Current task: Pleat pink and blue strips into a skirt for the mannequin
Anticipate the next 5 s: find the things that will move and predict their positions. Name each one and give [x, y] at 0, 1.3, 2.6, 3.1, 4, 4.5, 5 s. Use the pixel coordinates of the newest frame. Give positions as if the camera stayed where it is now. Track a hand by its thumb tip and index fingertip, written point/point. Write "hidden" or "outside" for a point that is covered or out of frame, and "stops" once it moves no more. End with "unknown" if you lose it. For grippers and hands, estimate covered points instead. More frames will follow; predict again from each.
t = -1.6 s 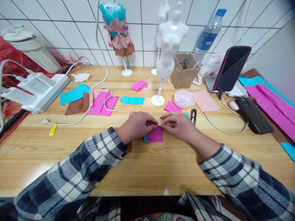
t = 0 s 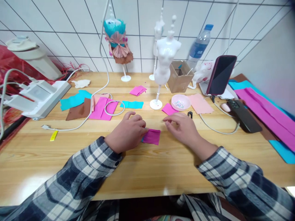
layered pink and blue crepe paper strip: [152, 137] [151, 127] [154, 125] stops
left hand: [143, 132]/[145, 135] [149, 127]/[149, 128] [149, 128]/[149, 127] [149, 132]/[148, 132] [147, 131]/[148, 133] [150, 131]/[149, 132] [151, 130]/[148, 130]
right hand: [167, 123]/[164, 123] [158, 128]/[158, 126] [160, 126]/[162, 127] [160, 130]/[162, 131] [162, 131]/[162, 132] stops

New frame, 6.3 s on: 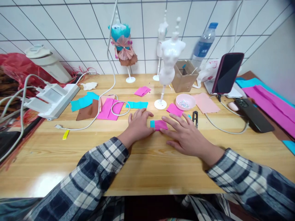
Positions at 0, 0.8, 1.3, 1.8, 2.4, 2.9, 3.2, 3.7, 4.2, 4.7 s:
layered pink and blue crepe paper strip: [159, 125] [160, 125] [160, 125] [162, 126] [158, 130] [156, 131] stops
left hand: [155, 129]/[152, 117] [154, 129]/[156, 132] [158, 133]/[157, 128] [154, 127]/[155, 130] [154, 126]/[154, 128] [150, 124]/[151, 126] [149, 125]/[151, 126] [148, 127]/[150, 128] [148, 126]/[150, 129] [146, 128]/[149, 132]
right hand: [168, 141]/[161, 131] [170, 132]/[164, 124] [167, 128]/[167, 129] [166, 129]/[164, 122] [165, 126]/[162, 125] [162, 123]/[160, 124] [162, 125]/[161, 125] [165, 125]/[162, 125] [164, 126]/[163, 127] [166, 129]/[165, 132]

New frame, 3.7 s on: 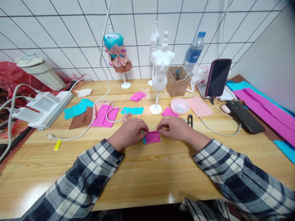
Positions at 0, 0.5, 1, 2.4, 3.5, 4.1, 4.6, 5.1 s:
thin white tape roll: [116, 115] [116, 115] [116, 115] [116, 115] [116, 115] [116, 115] [116, 115] [124, 112]
left hand: [143, 133]/[146, 134] [144, 132]/[146, 135] [142, 134]/[145, 138] [145, 141]/[145, 141] [144, 136]/[149, 131] [146, 128]/[146, 127] [113, 121]/[112, 117] [123, 119]/[123, 119]
right hand: [160, 131]/[158, 130] [160, 131]/[160, 132] [162, 134]/[162, 137] [159, 138]/[151, 135] [158, 132]/[158, 134] [161, 125]/[157, 124] [168, 121]/[163, 121] [166, 123]/[161, 120]

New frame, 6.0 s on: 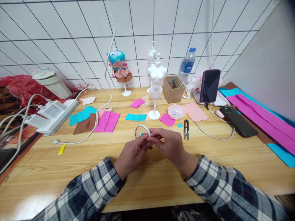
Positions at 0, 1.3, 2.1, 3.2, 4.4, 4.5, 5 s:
thin white tape roll: [142, 133] [140, 132] [144, 133] [117, 122] stops
left hand: [150, 143]/[154, 141] [147, 139]/[150, 142] [146, 145]/[150, 147] [153, 135]/[151, 140] [150, 139]/[152, 140] stops
right hand: [149, 138]/[149, 136] [152, 136]/[150, 131] [150, 143]/[147, 144] [154, 134]/[155, 137] [154, 138]/[151, 138] [154, 139]/[151, 138] [155, 140]/[152, 141]

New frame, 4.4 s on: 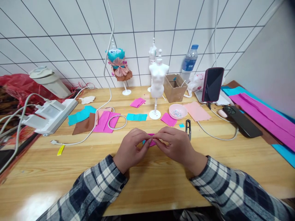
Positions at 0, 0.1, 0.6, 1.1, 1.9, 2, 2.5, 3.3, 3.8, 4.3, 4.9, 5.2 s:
left hand: [151, 140]/[153, 141] [151, 141]/[154, 141] [151, 141]/[153, 142] [150, 139]/[150, 143] [150, 141]/[150, 145] [150, 141]/[150, 145] [150, 142]/[151, 145] [149, 145]/[152, 147] [150, 144]/[153, 145] [151, 144]/[155, 145] [149, 142]/[151, 144] [151, 143]/[154, 144]
right hand: [155, 139]/[152, 138] [156, 140]/[152, 139] [157, 141]/[153, 142] [154, 139]/[151, 136] [154, 141]/[151, 142] [154, 141]/[152, 142] [155, 141]/[154, 142] [183, 104]/[181, 107] [180, 82]/[180, 82] [183, 77]/[181, 74] [154, 135]/[149, 133] [151, 140]/[149, 138]

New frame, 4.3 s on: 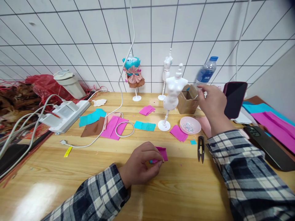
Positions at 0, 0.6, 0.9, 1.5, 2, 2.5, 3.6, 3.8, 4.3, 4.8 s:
layered pink and blue crepe paper strip: [160, 154] [160, 154] [160, 154] [160, 154] [160, 154] [160, 154] [161, 155] [160, 158] [155, 168] [155, 168]
left hand: [160, 162]/[165, 164] [158, 161]/[160, 163] [160, 161]/[163, 163] [161, 160]/[163, 162] [161, 159]/[163, 160] [163, 162]/[165, 160] [161, 148]/[160, 149] [162, 149]/[161, 151] [159, 159]/[161, 161] [159, 160]/[162, 162]
right hand: [200, 90]/[198, 86] [165, 153]/[159, 149] [161, 159]/[159, 154] [165, 157]/[165, 159] [166, 157]/[163, 158] [165, 155]/[164, 158] [170, 145]/[167, 146] [171, 146]/[167, 145] [171, 160]/[164, 162] [170, 161]/[162, 163]

